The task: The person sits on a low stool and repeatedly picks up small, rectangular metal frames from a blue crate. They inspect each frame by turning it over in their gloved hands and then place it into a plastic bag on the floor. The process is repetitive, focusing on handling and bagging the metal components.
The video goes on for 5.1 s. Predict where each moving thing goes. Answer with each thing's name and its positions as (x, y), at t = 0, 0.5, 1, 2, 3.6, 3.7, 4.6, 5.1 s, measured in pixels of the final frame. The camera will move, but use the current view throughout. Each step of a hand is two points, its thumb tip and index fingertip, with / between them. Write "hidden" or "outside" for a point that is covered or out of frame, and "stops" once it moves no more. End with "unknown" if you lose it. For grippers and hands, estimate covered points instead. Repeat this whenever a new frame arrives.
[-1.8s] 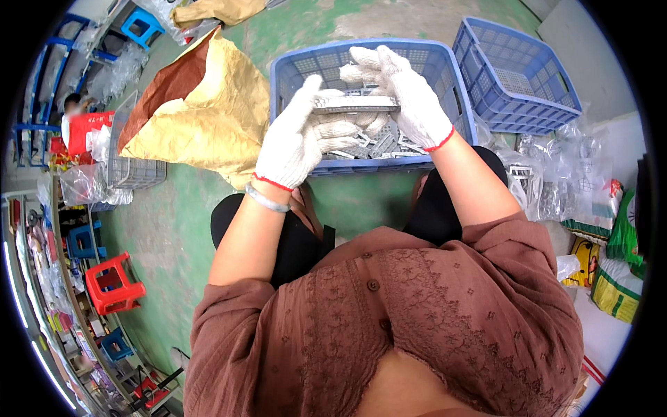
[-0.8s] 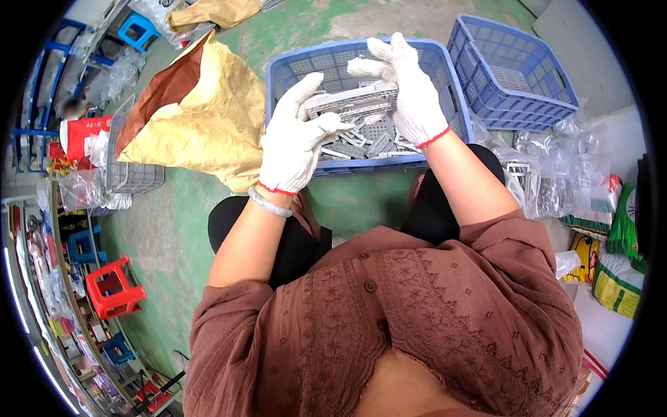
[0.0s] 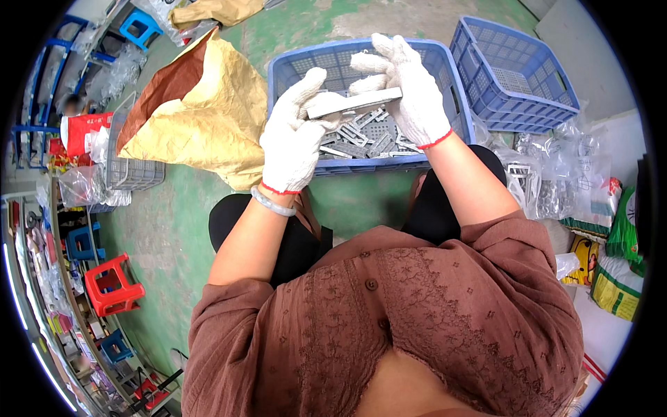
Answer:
rectangular metal frame: (354, 102) (355, 106) (352, 108) (344, 113) hidden hidden hidden hidden
left hand: (323, 120)/(316, 78) (323, 121)/(317, 79) (327, 125)/(320, 84) (313, 113)/(308, 75) (209, 67)/(202, 53) (225, 71)/(217, 55) (297, 117)/(295, 100) (306, 115)/(304, 100)
right hand: (400, 44)/(370, 43) (401, 46)/(372, 40) (391, 56)/(371, 41) (384, 63)/(377, 32) (367, 83)/(375, 77) (366, 93)/(375, 83) (356, 167)/(348, 128) (358, 157)/(359, 133)

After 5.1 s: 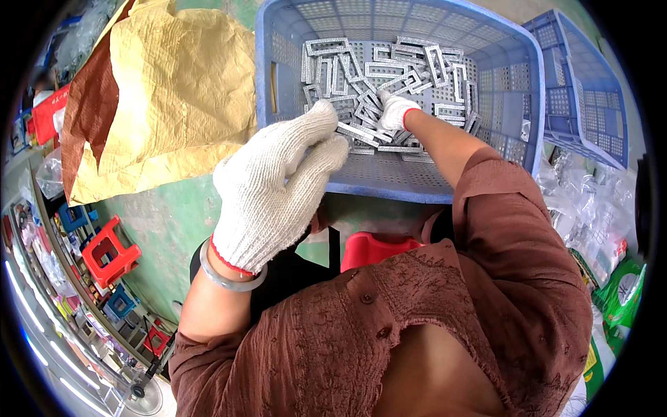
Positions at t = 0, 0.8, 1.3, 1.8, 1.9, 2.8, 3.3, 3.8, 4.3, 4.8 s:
bunch of rectangular metal frames: hidden (371, 112) (380, 79) (401, 33) (418, 27) (591, 142) (618, 261) (616, 267) (604, 273) (594, 280)
rectangular metal frame: hidden hidden hidden (367, 90) (371, 84) (463, 245) (496, 229) (505, 288) (496, 263) (476, 252)
left hand: (326, 151)/(323, 116) (323, 153)/(317, 120) (322, 147)/(315, 116) (399, 141)/(351, 78) (397, 136)/(362, 78) (367, 271)/(416, 282) (360, 257)/(414, 274) (378, 319)/(467, 302) (441, 317)/(449, 241) (396, 300)/(421, 229)
right hand: (379, 134)/(382, 96) (380, 137)/(377, 91) (382, 84)/(374, 78) (415, 28)/(391, 27) (430, 24)/(406, 24) (614, 144)/(600, 113) unknown

